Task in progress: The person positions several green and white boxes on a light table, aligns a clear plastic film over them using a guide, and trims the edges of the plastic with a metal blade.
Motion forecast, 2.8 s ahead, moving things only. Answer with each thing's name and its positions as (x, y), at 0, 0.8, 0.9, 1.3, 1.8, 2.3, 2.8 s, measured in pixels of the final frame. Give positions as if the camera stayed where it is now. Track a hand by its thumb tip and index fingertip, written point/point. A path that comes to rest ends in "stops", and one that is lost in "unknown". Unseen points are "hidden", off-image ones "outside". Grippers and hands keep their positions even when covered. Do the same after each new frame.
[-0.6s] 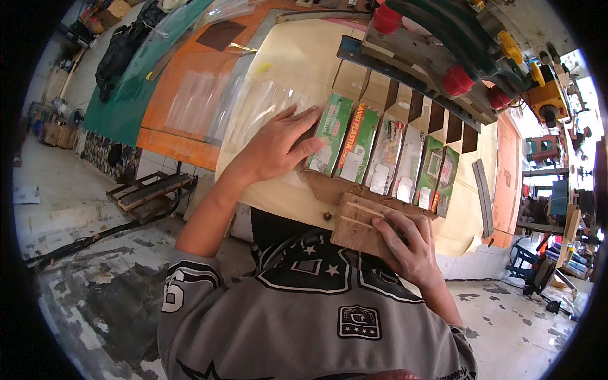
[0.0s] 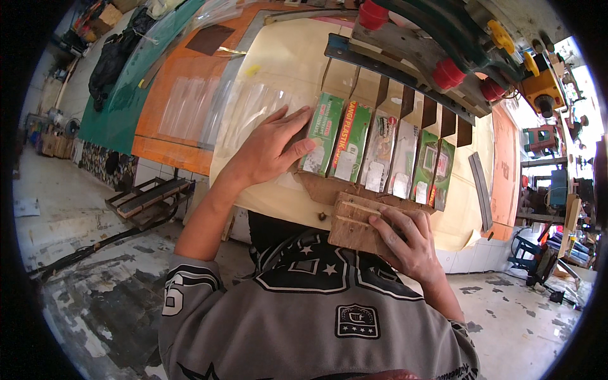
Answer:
left hand: (314, 145)/(312, 109) (315, 146)/(310, 110) (316, 147)/(311, 111) (316, 146)/(311, 110) (312, 142)/(311, 105) (306, 132)/(305, 102) (387, 172)/(402, 143)

